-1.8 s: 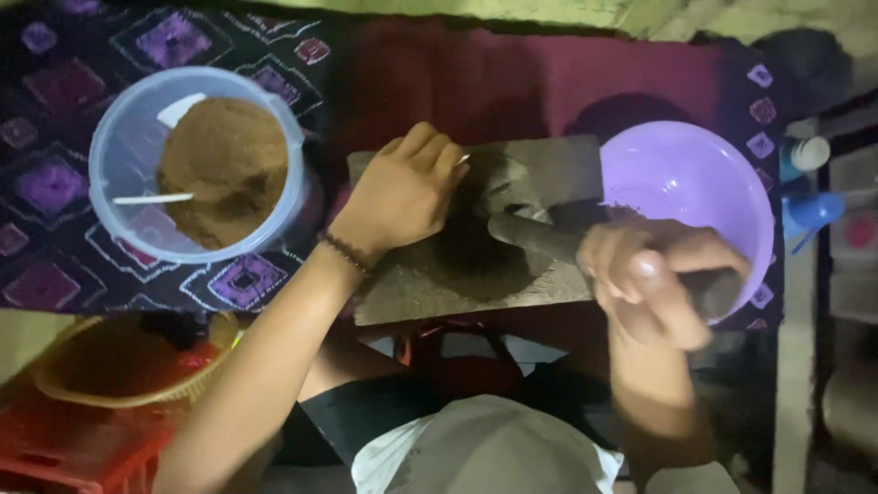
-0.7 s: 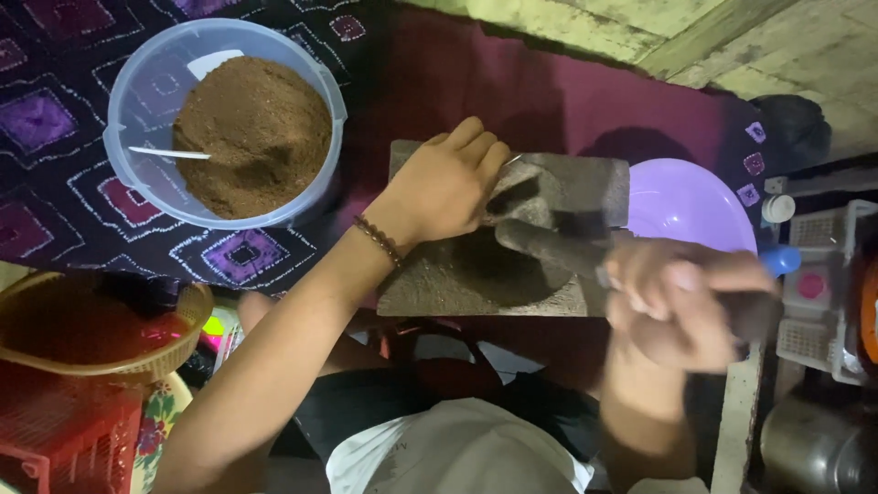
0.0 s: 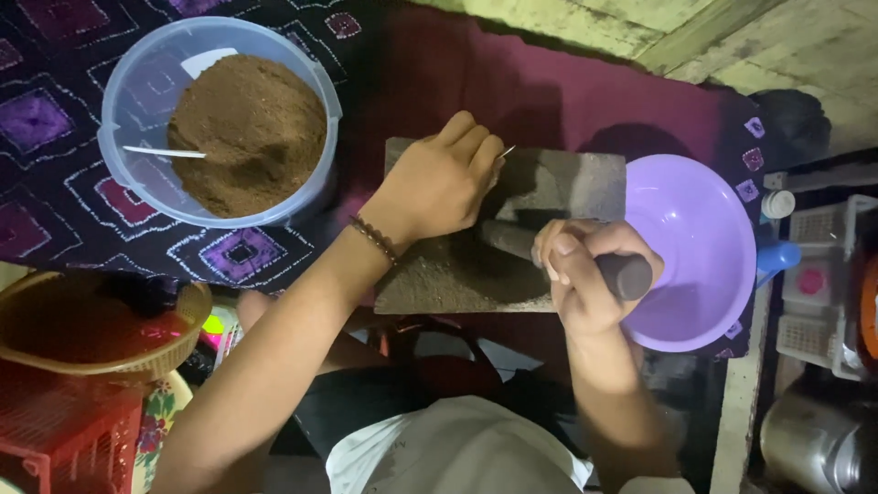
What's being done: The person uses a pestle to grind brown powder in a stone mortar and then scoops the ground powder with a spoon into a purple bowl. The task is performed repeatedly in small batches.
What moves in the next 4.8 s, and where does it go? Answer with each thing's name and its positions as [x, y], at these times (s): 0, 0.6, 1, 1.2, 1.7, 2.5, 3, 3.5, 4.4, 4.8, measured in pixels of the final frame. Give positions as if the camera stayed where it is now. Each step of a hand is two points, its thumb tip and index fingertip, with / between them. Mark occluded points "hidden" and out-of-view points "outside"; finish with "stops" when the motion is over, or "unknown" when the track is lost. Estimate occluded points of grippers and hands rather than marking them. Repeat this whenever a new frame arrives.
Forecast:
dark pestle: [560, 252] [610, 279] [560, 259] [572, 257] [577, 269] [655, 282] [560, 252] [698, 296] [643, 283] [547, 266]
right hand: [555, 243]/[575, 271] [544, 247]/[570, 262] [551, 243]/[569, 274] [590, 253]/[605, 274] [680, 317]/[674, 283] [762, 330]/[722, 367] [562, 242]/[581, 267] [799, 373]/[826, 366] [729, 325]/[732, 345] [514, 253]/[540, 284]

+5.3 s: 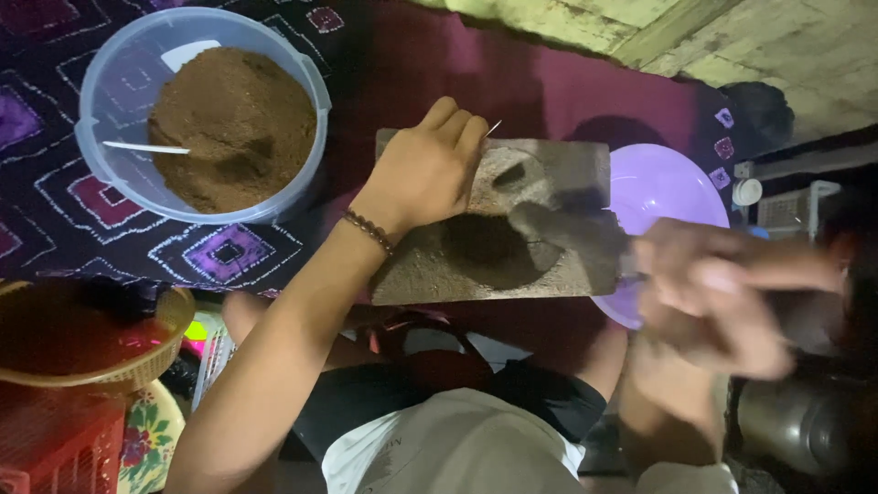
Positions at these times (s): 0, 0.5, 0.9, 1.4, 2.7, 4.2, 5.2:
dark pestle: [645, 261] [566, 224] [596, 249] [562, 253] [563, 243] [616, 262] [605, 265]
metal spoon: [491, 130] [494, 134] [490, 132] [493, 139] [489, 135] hidden [492, 217]
left hand: [474, 150]/[476, 143] [474, 155]/[476, 144] [476, 156]/[474, 143] [489, 148]/[474, 147] [482, 150]/[475, 148] [484, 189]/[488, 180] [479, 216]/[489, 218]
right hand: [639, 274]/[649, 277] [565, 207]/[588, 225] [629, 258]/[663, 261] [543, 251]/[561, 268] [524, 234]/[546, 243] [665, 273]/[654, 282] [665, 272]/[657, 280]

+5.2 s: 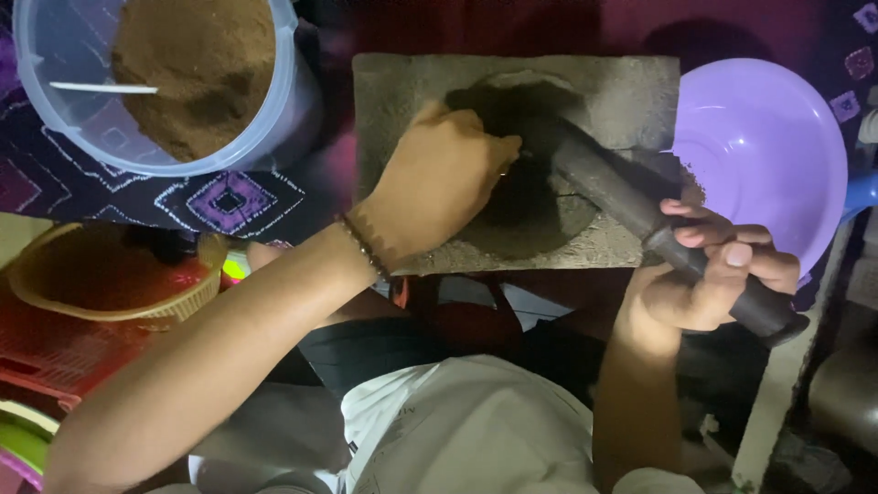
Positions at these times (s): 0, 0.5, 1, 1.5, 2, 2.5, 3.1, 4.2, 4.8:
dark pestle: [656, 231] [647, 219] [650, 224] [650, 226] [655, 226] [660, 228] [658, 226] [683, 230] [693, 229]
metal spoon: [508, 167] [502, 170] [496, 172] [503, 157] hidden hidden hidden [458, 157] [477, 143]
left hand: [491, 165]/[505, 168] [479, 176]/[497, 170] [470, 198]/[501, 204] [466, 158]/[488, 168] [452, 152]/[461, 151] [479, 153]/[472, 158] [497, 187]/[517, 192] [469, 174]/[480, 178] [513, 166]/[519, 170]
right hand: [740, 246]/[727, 255] [740, 244]/[733, 247] [736, 244]/[740, 256] [739, 247]/[737, 256] [739, 244]/[739, 261] [738, 247]/[724, 259] [718, 243]/[699, 257] [723, 240]/[704, 257] [736, 239]/[716, 252]

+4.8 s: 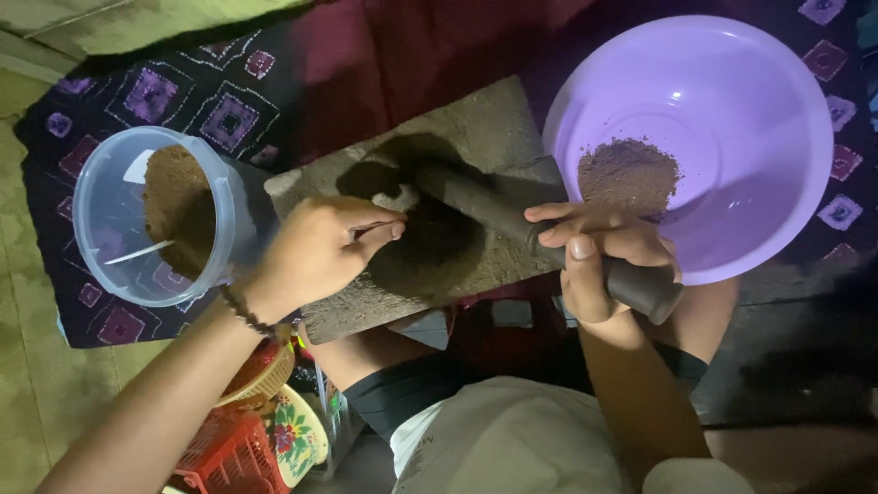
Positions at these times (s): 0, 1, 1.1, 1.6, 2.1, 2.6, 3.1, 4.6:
dark pestle: [542, 236] [543, 239] [542, 230] [541, 233] [535, 222] [516, 215] [455, 215] [417, 62]
metal spoon: [391, 203] [362, 224] [356, 218] [373, 219] [389, 220] stops
left hand: [395, 223]/[405, 223] [350, 241]/[351, 220] [343, 232]/[335, 214] [437, 239]/[439, 191] [440, 228]/[440, 203] [419, 233]/[423, 200] [370, 259]/[367, 217] [368, 92]/[365, 73]
right hand: [578, 235]/[577, 249] [572, 228]/[571, 243] [580, 226]/[584, 240] [585, 212]/[595, 231] [563, 237]/[575, 217] [571, 258]/[559, 205] [497, 233]/[498, 190] [454, 53]/[450, 38]

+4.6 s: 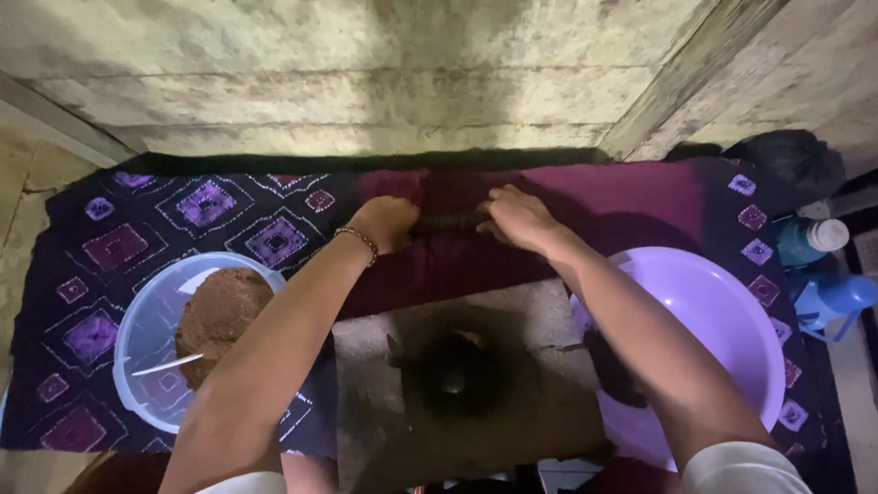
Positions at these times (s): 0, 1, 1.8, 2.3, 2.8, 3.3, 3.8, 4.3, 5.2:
left hand: [407, 239]/[407, 224] [415, 369]/[406, 329] [406, 375]/[382, 383] [430, 401]/[422, 399] [467, 385]/[465, 378] [470, 400]/[473, 393] [424, 374]/[417, 365] [409, 360]/[398, 351] [384, 360]/[353, 299]
right hand: [485, 225]/[482, 212] [495, 230]/[486, 203] [521, 303]/[517, 277] [540, 334]/[535, 291] [501, 398]/[491, 361] [491, 397]/[478, 385] [513, 427]/[480, 417] [575, 437]/[574, 406] [531, 443]/[555, 405]

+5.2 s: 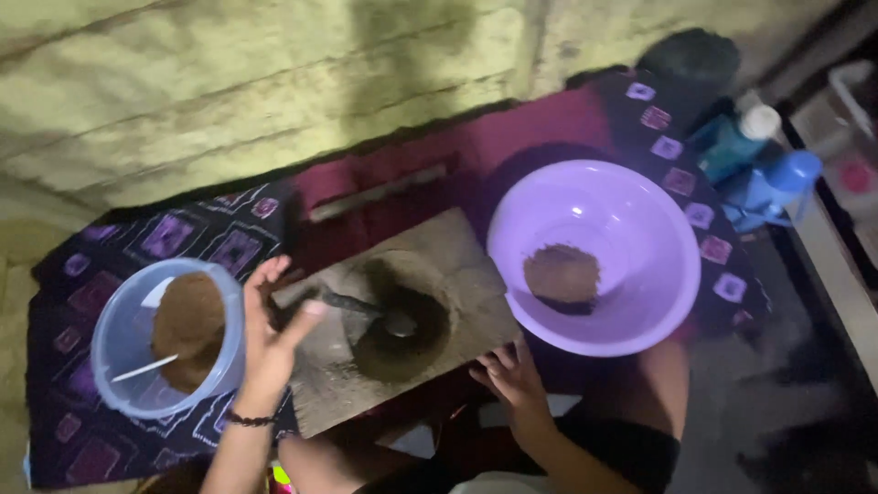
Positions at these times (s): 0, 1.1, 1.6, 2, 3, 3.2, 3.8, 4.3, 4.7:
rectangular stone mortar: [398, 321] [384, 322] [397, 322] [399, 324] [374, 337] [379, 313] [396, 285] stops
metal spoon: [365, 310] [365, 310] [387, 309] [390, 311] [361, 350] [365, 338] [377, 315] [374, 317] [384, 321]
left hand: [314, 306]/[280, 264] [350, 294]/[330, 247] [377, 271]/[362, 263] [375, 271]/[360, 267] [317, 320]/[305, 330] [323, 313]/[313, 329] [333, 297]/[330, 317] [343, 305]/[316, 293] [354, 348]/[370, 332]
right hand: [493, 368]/[516, 333] [447, 344]/[454, 311] [443, 356]/[478, 319] [447, 355]/[485, 314] [421, 291]/[451, 276] [401, 241]/[434, 239] [398, 203]/[434, 215] [415, 297]/[441, 235] [457, 386]/[470, 313]

